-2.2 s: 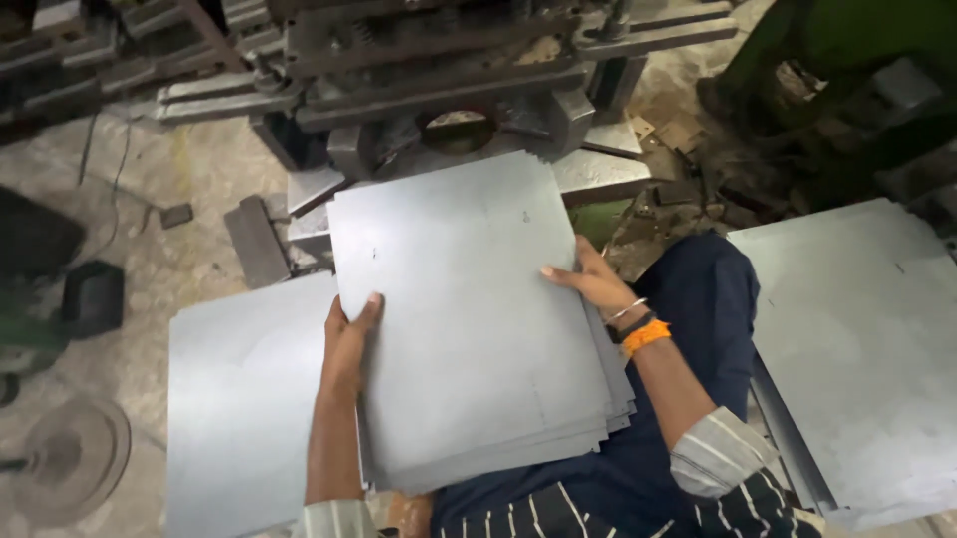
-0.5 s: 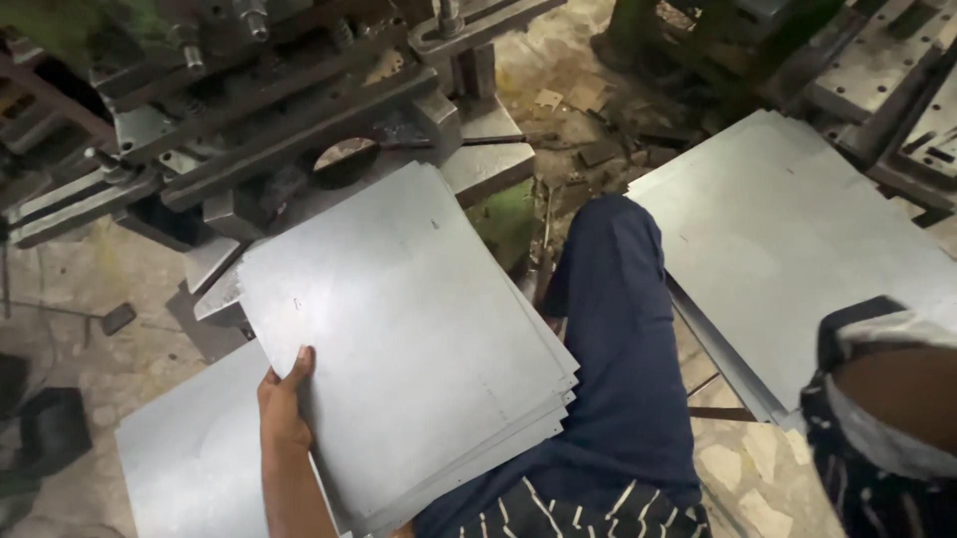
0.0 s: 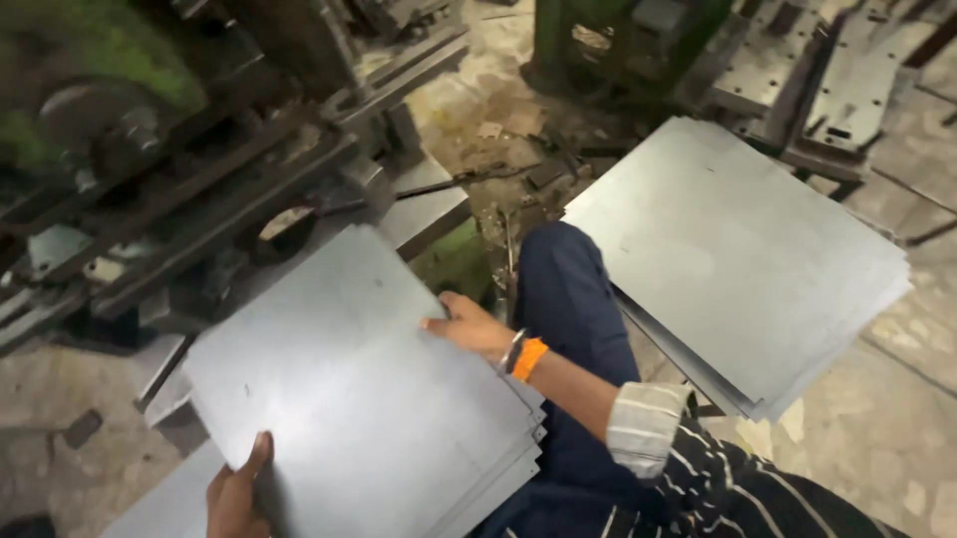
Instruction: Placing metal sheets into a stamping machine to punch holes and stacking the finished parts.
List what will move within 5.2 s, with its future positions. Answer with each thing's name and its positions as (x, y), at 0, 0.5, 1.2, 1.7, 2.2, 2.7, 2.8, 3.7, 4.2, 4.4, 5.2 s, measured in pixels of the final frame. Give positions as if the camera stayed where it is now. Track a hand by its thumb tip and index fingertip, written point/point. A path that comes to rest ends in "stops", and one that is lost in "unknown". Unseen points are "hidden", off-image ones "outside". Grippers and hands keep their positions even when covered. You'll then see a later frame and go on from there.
stack of punched metal sheets: (366, 407) (492, 336) (767, 233) (780, 227) (657, 261) stops
notched metal sheet: (167, 508) (167, 508) (167, 508) (167, 508) (167, 508) (167, 508) (167, 508) (167, 508) outside outside (268, 408)
left hand: (264, 450)/(260, 463) (378, 356)/(369, 350) (648, 266)/(609, 266) (700, 206)/(675, 227) (541, 259)/(529, 232) outside outside outside outside outside (167, 519)/(159, 467)
right hand: (433, 330)/(440, 322) (591, 258)/(593, 251) (794, 177)/(819, 148) (791, 182)/(821, 150) (549, 226)/(550, 198) (272, 519)/(247, 509) outside outside outside outside (395, 337)/(379, 305)

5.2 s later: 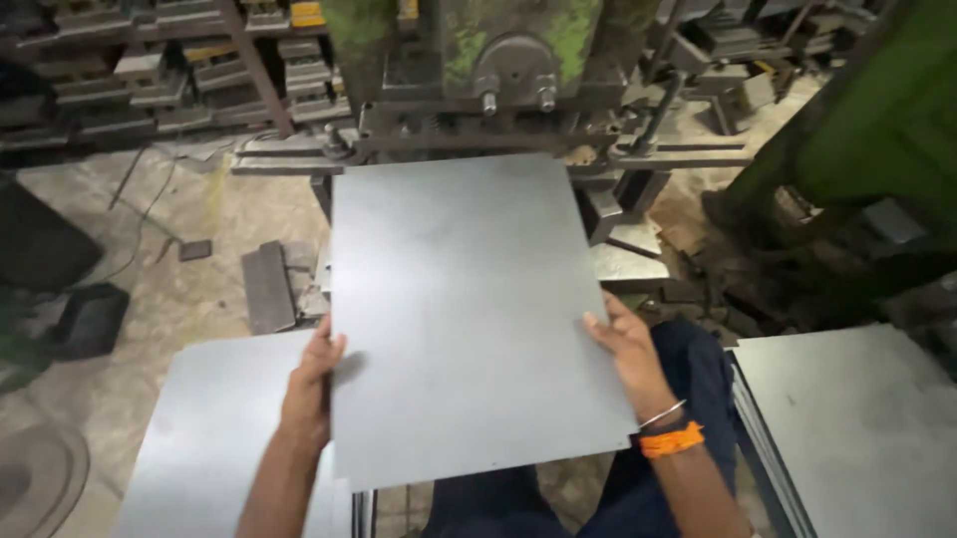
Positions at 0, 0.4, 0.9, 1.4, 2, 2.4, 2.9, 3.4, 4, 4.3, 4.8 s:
notched metal sheet: (471, 314) (513, 258) (511, 264) (509, 238) (504, 236) (503, 236) (508, 235) (512, 225) (516, 261) (502, 360) (495, 373)
left hand: (340, 349)/(342, 308) (425, 257)/(411, 239) (412, 243)/(409, 241) (435, 227)/(420, 208) (432, 220)/(420, 213) (427, 217)/(414, 212) (430, 217)/(417, 213) (439, 207)/(417, 215) (437, 272)/(424, 269) (430, 379)/(420, 373) (374, 370)/(383, 369)
right hand: (587, 325)/(580, 291) (613, 246)/(618, 233) (612, 233)/(608, 219) (604, 212)/(606, 199) (595, 206)/(600, 202) (589, 203)/(594, 197) (598, 204)/(601, 196) (589, 194)/(594, 188) (600, 262)/(606, 246) (590, 345)/(592, 337) (561, 353)/(579, 328)

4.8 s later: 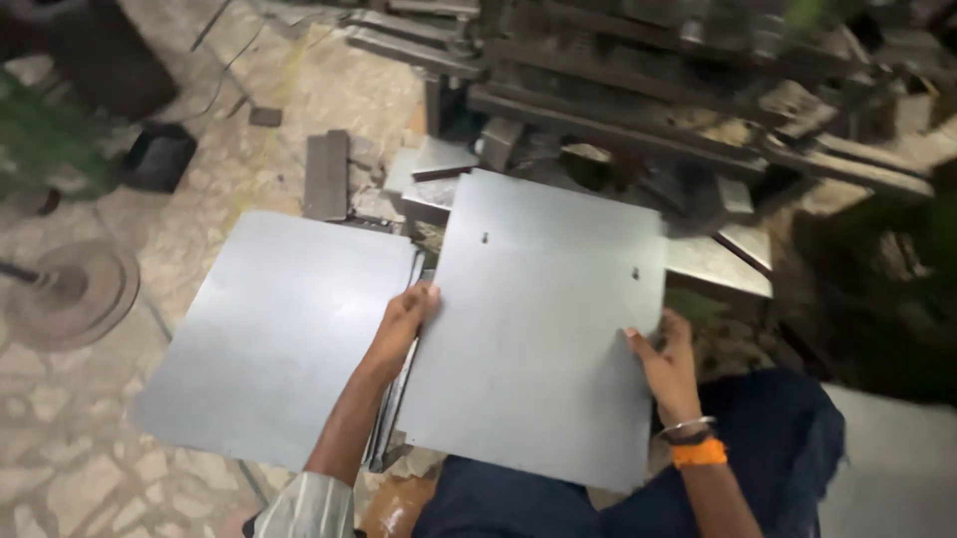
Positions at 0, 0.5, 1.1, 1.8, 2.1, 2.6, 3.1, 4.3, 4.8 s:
notched metal sheet: (541, 326) (554, 310) stops
notched metal sheet: (284, 336) (284, 336) (284, 336) (284, 336) (244, 340) (275, 254) (603, 268) (619, 197) (609, 199)
left hand: (432, 288)/(439, 289) (383, 165)/(373, 165) (400, 169)/(392, 162) (299, 228)/(275, 214) (172, 279)/(141, 306) (97, 212)/(100, 237) (492, 263)/(483, 216) (564, 150)/(549, 123) (557, 147)/(544, 120)
right hand: (630, 332)/(658, 312) (421, 215)/(417, 172) (412, 206)/(406, 163) (374, 268)/(362, 248) (354, 338)/(345, 327) (490, 314)/(462, 288) (734, 292)/(738, 269) (760, 173)/(760, 165) (756, 172)/(755, 165)

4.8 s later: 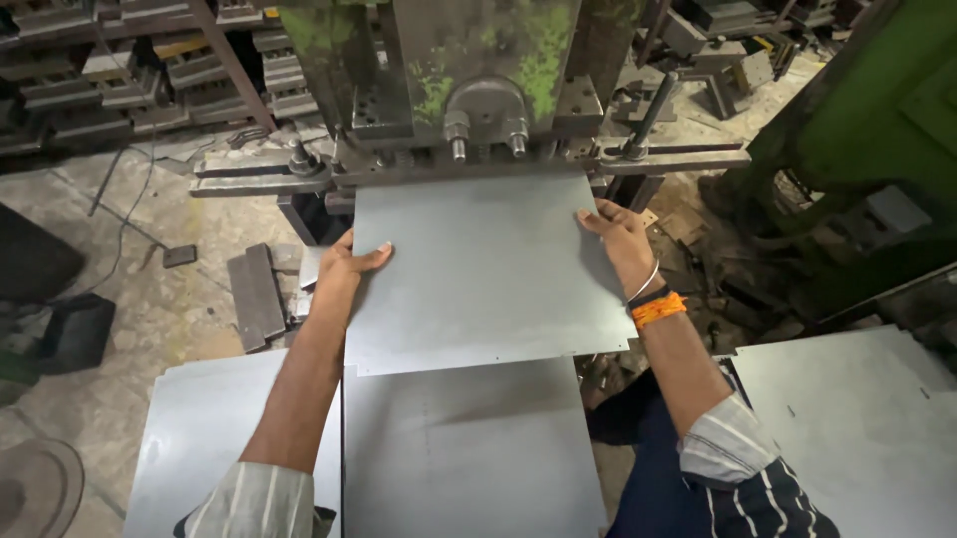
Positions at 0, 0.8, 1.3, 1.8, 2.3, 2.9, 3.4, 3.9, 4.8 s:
notched metal sheet: (481, 266) (480, 425) (484, 391) (484, 391) (484, 391) (484, 391) (484, 391) (484, 391) hidden
notched metal sheet: (232, 451) (232, 451) (232, 451) (177, 504) (311, 422) (480, 285) (479, 253) (472, 250) (481, 412)
left hand: (395, 251)/(379, 229) (361, 473)/(342, 423) (237, 416)/(209, 402) (60, 502)/outside (150, 469)/(160, 473) (383, 303)/(366, 275) (386, 246)/(372, 229) (381, 241)/(368, 224) (374, 444)/(355, 402)
right hand: (579, 213)/(579, 205) (580, 416)/(584, 376) (293, 445)/(284, 413) (236, 491)/(257, 448) (407, 432)/(414, 416) (582, 254)/(585, 251) (564, 210)/(570, 203) (558, 213)/(560, 204) (572, 398)/(575, 363)

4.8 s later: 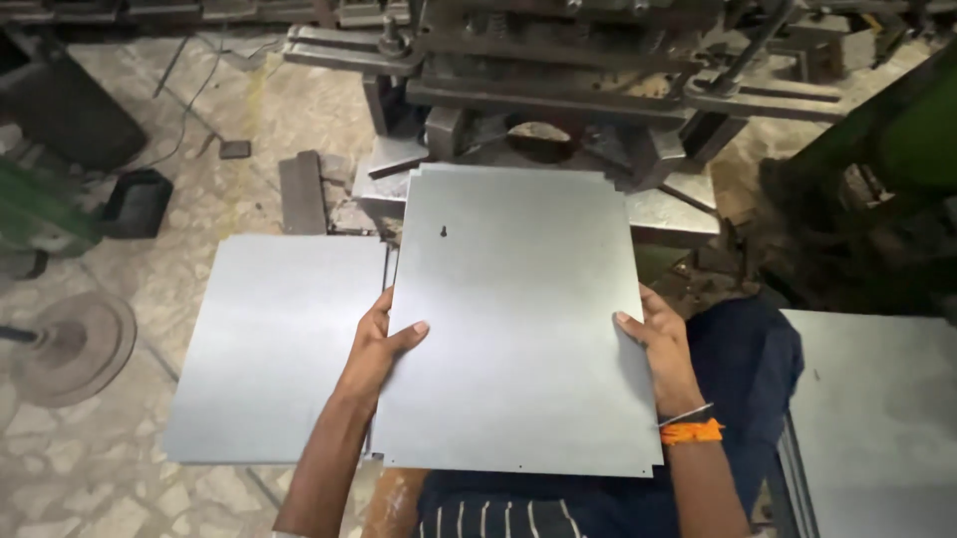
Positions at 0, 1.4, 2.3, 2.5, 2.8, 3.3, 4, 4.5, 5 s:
notched metal sheet: (517, 317) (500, 326) (500, 326) (500, 326) (500, 326) (500, 326) (500, 326) hidden hidden
notched metal sheet: (284, 347) (180, 309) (556, 154) (560, 136) (555, 135) (545, 128) (544, 130) (506, 295) (509, 372)
left hand: (414, 327)/(397, 287) (11, 291)/(3, 312) (444, 130)/(437, 118) (455, 109)/(441, 97) (452, 111)/(438, 99) (442, 101)/(431, 89) (442, 96)/(431, 86) (403, 281)/(382, 254) (309, 278)/(278, 253)
right hand: (618, 312)/(625, 280) (366, 293)/(355, 279) (660, 133)/(658, 127) (655, 112)/(655, 106) (650, 109)/(653, 100) (638, 115)/(641, 107) (629, 101)/(636, 93) (603, 280)/(613, 249) (419, 285)/(415, 250)

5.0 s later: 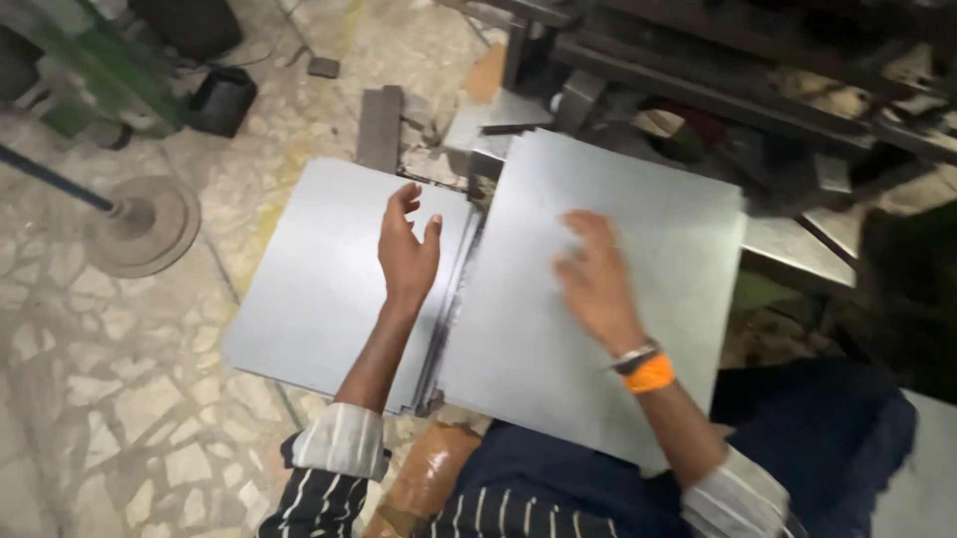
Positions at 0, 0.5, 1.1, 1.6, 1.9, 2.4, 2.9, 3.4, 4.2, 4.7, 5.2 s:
notched metal sheet: (351, 281) (298, 288) (500, 243) (718, 225) (721, 167) (729, 171) (715, 185) (707, 192) (619, 316) stops
notched metal sheet: hidden hidden (354, 288) (354, 288) (354, 288) (354, 288) (354, 288) (354, 288) (354, 288) (302, 292) (349, 219)
left hand: (435, 221)/(414, 188) (241, 239)/(204, 257) (367, 199)/(365, 193) (596, 207)/(581, 155) (622, 123)/(610, 96) (627, 117)/(613, 95) (615, 122)/(600, 100) (595, 156)/(576, 120) (440, 221)/(417, 197) (244, 252)/(209, 278) (245, 160)/(243, 173)
right hand: (555, 259)/(563, 222) (406, 275)/(389, 246) (629, 283)/(635, 261) (847, 237)/(855, 225) (838, 155)/(845, 143) (862, 164)/(868, 147) (851, 164)/(860, 151) (839, 203)/(858, 173) (547, 280)/(541, 247) (456, 298)/(439, 278) (592, 300)/(563, 274)

